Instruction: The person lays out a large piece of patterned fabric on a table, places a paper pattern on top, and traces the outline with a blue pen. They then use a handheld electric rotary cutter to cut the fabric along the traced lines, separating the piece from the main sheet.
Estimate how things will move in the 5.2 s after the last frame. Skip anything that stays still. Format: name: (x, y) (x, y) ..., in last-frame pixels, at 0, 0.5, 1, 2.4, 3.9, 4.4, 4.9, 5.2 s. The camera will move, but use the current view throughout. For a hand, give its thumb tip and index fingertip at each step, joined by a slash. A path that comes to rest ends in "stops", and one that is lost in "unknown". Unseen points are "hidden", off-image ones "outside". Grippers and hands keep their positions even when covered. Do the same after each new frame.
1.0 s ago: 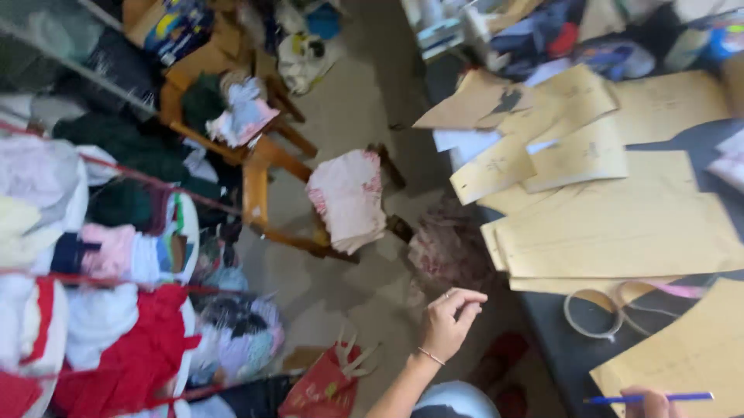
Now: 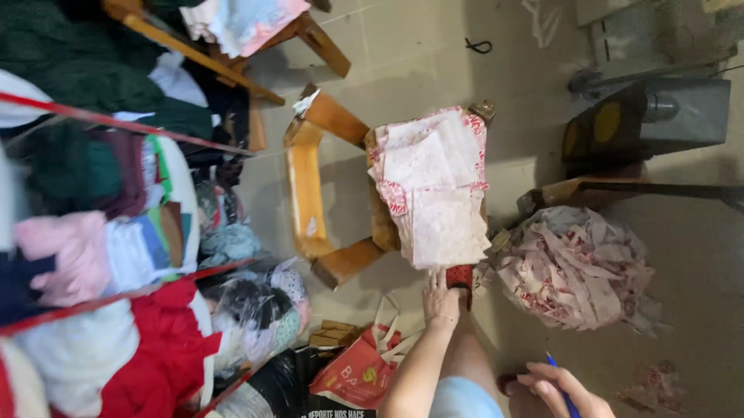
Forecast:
blue pen: (563, 387) (551, 350) (580, 387) outside outside outside outside outside
cut piece of pale pink patterned fabric: (446, 228) (446, 228) (446, 220) outside outside outside outside outside
left hand: (449, 296)/(450, 272) (431, 273)/(446, 256) (465, 246)/(465, 240) outside outside outside outside outside
right hand: (539, 378)/(526, 370) (528, 350)/(521, 340) (557, 370)/(543, 359) outside outside outside outside outside

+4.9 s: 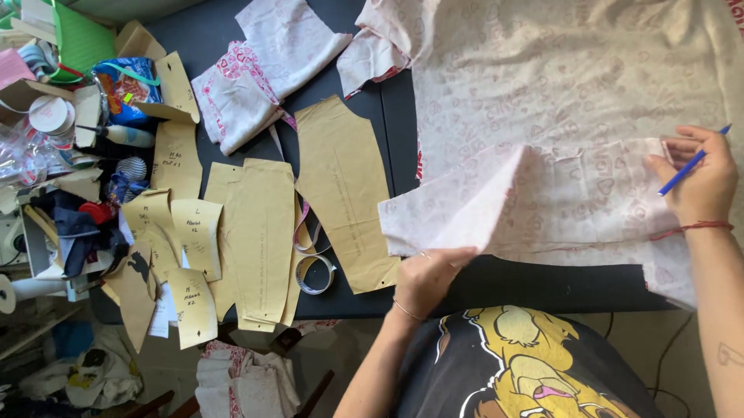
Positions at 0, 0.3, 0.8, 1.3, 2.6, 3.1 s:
blue pen: (692, 164) (680, 161) (719, 181) (697, 208) (664, 214) (498, 270)
cut piece of pale pink patterned fabric: (535, 200) (531, 201) (529, 197) (519, 203) (516, 208) (444, 208)
left hand: (463, 257)/(465, 250) (431, 257)/(450, 252) (394, 213)/(393, 209) (390, 226)/(389, 232) (400, 229)/(392, 224) (394, 226)/(408, 228)
right hand: (647, 157)/(679, 130) (636, 163)/(664, 124) (672, 178)/(700, 162) (651, 198)/(679, 190) (633, 202)/(656, 201) (459, 259)/(450, 243)

